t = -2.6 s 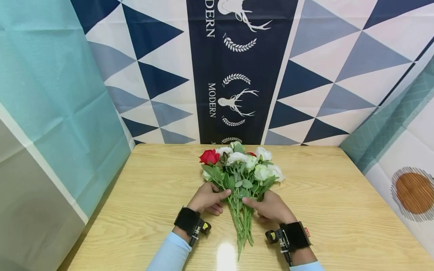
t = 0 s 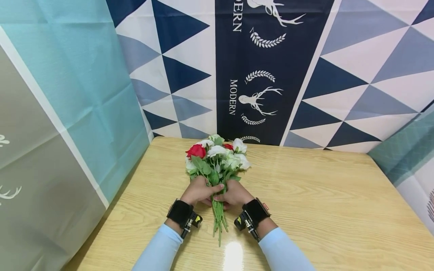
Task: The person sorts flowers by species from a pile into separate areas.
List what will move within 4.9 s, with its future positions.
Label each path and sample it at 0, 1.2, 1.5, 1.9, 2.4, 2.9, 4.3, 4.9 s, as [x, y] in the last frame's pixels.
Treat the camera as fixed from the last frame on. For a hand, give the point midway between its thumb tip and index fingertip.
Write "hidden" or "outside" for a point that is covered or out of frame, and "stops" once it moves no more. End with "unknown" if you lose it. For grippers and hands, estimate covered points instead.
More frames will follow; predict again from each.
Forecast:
bunch of mixed flowers: [216, 167] [201, 166] [200, 166] [195, 166] [187, 164] [185, 165] [189, 161] [189, 161]
red rose: [200, 163] [188, 161] [185, 160] [181, 158] [171, 157] [166, 154] [160, 150] [164, 130]
left hand: [226, 191] [211, 188] [207, 187] [202, 186] [191, 186] [187, 184] [169, 169] [175, 150]
right hand: [222, 198] [220, 193] [230, 185] [235, 181] [239, 181] [252, 177] [262, 171] [264, 167]

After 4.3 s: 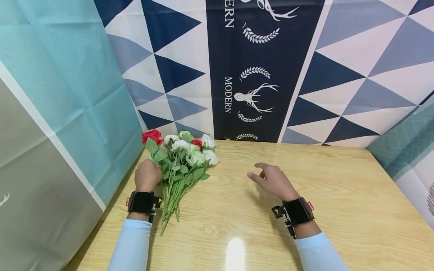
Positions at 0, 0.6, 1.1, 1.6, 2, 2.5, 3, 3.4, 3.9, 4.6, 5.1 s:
red rose: [155, 151] [159, 130] [200, 124] [231, 138] [232, 140] [234, 144] [237, 148] [236, 159] [232, 152] [241, 158] [241, 163]
left hand: [164, 170] [169, 150] [213, 144] [243, 159] [244, 158] [245, 159] [248, 161] [248, 159] [248, 162] [207, 160] [189, 167]
right hand: [258, 170] [260, 165] [255, 162] [246, 172] [245, 178] [247, 179] [251, 178] [255, 175] [261, 173] [280, 184] [271, 196]

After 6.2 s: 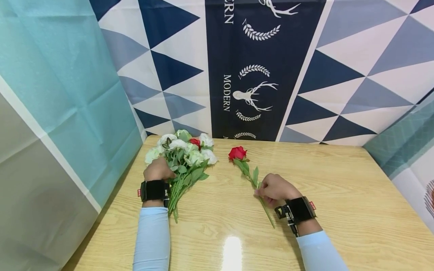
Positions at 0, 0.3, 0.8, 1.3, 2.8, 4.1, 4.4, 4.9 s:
white multi-bloom flower stem: [175, 154] [174, 152] [169, 148] [164, 134] [232, 136] [228, 140] [228, 140] [256, 127]
left hand: [179, 178] [175, 176] [174, 168] [168, 158] [242, 161] [237, 150] stops
right hand: [267, 196] [267, 193] [269, 190] [271, 187] [241, 176] [241, 182] [242, 182] [266, 167]

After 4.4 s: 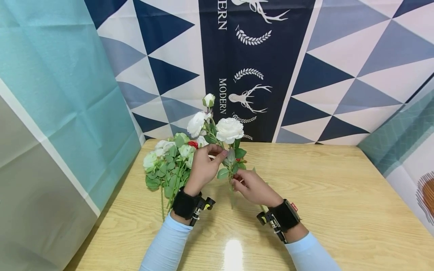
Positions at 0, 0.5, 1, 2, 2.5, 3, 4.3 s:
red rose: [241, 162] [241, 162] [241, 162] [241, 170] [238, 171] stops
white multi-bloom flower stem: [224, 142] [253, 128] [288, 130] [306, 155] [308, 159] [308, 161] [306, 158]
left hand: [233, 152] [235, 151] [260, 191] [259, 210] [252, 212] [255, 198] [181, 174]
right hand: [238, 182] [262, 167] [301, 168] [323, 187] [328, 187] [325, 191] [327, 168]

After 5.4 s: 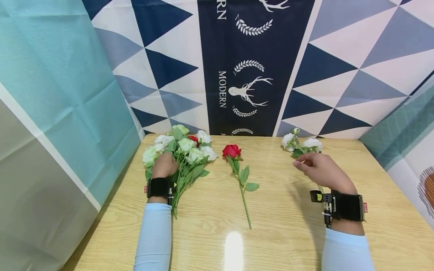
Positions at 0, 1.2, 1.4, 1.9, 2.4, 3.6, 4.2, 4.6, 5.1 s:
pale green rose: [175, 143] [216, 115] [232, 120] [260, 138] [258, 140] [255, 143] [239, 126] [241, 129] [256, 120]
left hand: [180, 166] [217, 147] [234, 154] [263, 182] [261, 184] [248, 179] [244, 165] [248, 166] [244, 160]
right hand: [300, 163] [287, 152] [278, 151] [269, 148] [267, 150] [262, 153] [248, 158] [247, 162] [262, 154]

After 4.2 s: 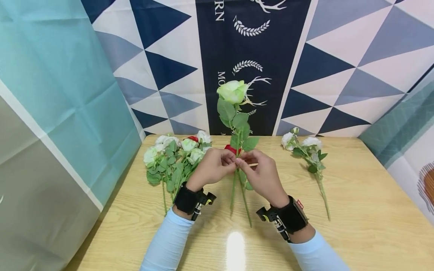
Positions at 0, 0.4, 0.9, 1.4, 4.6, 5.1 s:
pale green rose: [238, 126] [240, 129] [254, 119] [316, 102] hidden hidden
left hand: [244, 164] [248, 165] [243, 159] [213, 146] [192, 153] [191, 154]
right hand: [248, 157] [246, 161] [261, 153] [319, 138] unknown

